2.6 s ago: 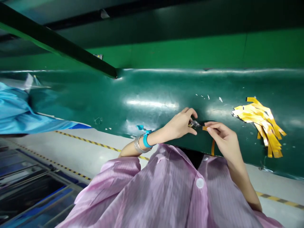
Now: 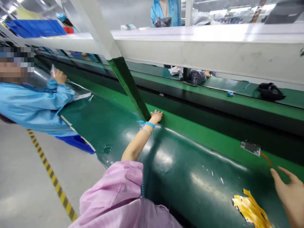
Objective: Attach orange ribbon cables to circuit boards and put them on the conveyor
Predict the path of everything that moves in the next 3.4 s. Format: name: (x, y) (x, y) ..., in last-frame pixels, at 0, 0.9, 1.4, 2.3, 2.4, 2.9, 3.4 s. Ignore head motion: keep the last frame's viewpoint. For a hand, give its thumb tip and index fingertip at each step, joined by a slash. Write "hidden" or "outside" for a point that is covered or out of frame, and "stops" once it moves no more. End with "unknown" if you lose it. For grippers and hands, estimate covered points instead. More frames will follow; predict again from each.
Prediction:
small circuit board: (158, 115) (201, 196) (199, 201) (203, 216) (203, 215) outside outside
left hand: (168, 115)/(166, 112) (207, 199)/(199, 193) (204, 207)/(197, 202) (217, 211)/(208, 209) (218, 213)/(209, 211) outside outside

